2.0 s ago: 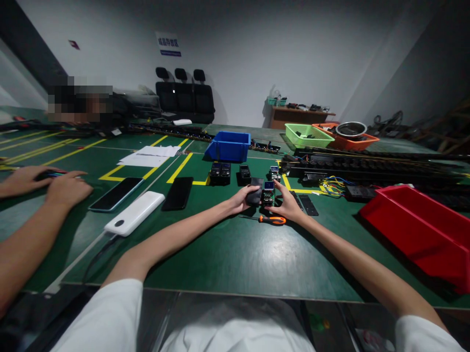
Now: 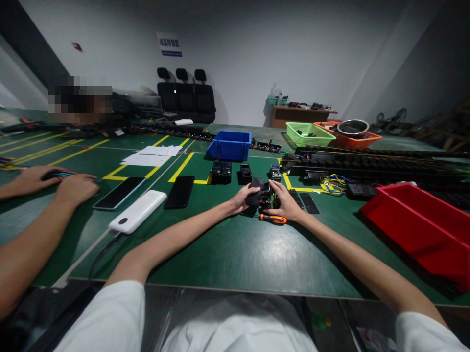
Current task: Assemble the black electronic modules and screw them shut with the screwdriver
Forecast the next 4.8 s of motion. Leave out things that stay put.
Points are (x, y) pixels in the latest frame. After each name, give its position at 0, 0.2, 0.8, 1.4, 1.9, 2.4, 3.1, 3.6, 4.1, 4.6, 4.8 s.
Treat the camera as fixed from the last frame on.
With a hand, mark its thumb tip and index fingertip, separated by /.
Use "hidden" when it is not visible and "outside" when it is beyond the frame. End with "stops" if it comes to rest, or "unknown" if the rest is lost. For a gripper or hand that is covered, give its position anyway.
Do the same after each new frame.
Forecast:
left hand: (261, 189)/(263, 184) (260, 189)/(262, 184) (265, 192)/(264, 185) (267, 198)/(264, 187) (265, 195)/(263, 185) (266, 197)/(265, 186) (264, 193)/(262, 185) (260, 188)/(260, 184) stops
right hand: (266, 211)/(269, 181) (266, 213)/(269, 181) (267, 211)/(271, 183) (266, 212)/(269, 184) (267, 208)/(272, 181) (267, 209)/(272, 182) (269, 207)/(273, 183) (272, 204)/(272, 182) stops

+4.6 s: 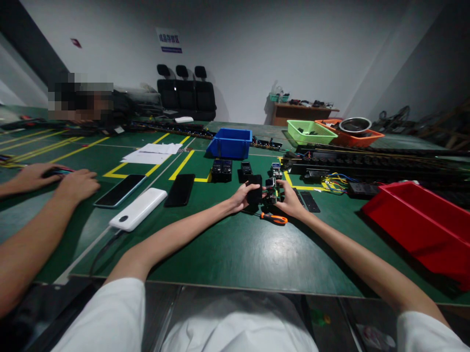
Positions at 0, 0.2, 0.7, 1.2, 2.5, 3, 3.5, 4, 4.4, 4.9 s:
right hand: (272, 200)/(274, 182) (272, 200)/(274, 182) (271, 201)/(274, 183) (272, 201)/(273, 183) (272, 200)/(274, 183) (276, 201)/(274, 180) (273, 203)/(269, 173) (269, 203)/(268, 179) stops

